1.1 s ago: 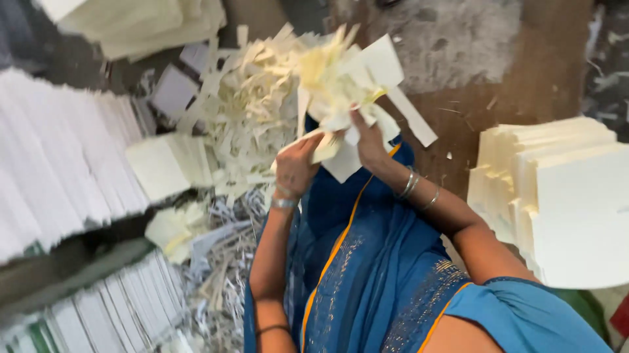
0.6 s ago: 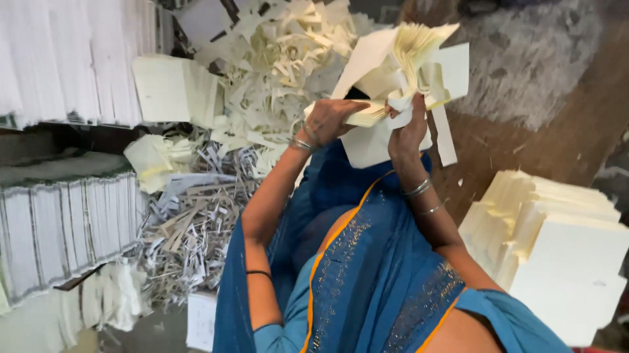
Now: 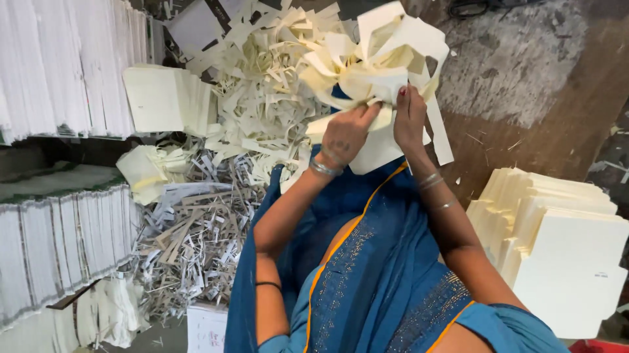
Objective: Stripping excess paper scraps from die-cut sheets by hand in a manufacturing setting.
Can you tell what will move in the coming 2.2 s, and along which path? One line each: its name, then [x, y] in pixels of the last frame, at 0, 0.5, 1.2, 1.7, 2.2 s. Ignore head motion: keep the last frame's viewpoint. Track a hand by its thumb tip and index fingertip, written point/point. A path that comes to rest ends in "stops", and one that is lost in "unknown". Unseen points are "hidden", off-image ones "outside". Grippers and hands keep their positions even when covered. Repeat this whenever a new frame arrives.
stack of cream die-cut sheets: [366, 142] [368, 142] [357, 125] [337, 140] [389, 138]
bunch of cream paper scrap strips: [378, 61] [390, 73] [414, 56] [384, 65] [419, 51]
left hand: [369, 122]/[379, 105] [387, 128]/[391, 119] [331, 109]/[321, 102] [313, 138]/[303, 125] [369, 144]/[357, 131]
right hand: [404, 88]/[398, 88] [405, 95]/[403, 95] [473, 74]/[458, 90] [389, 134]/[382, 108] [457, 93]/[425, 108]

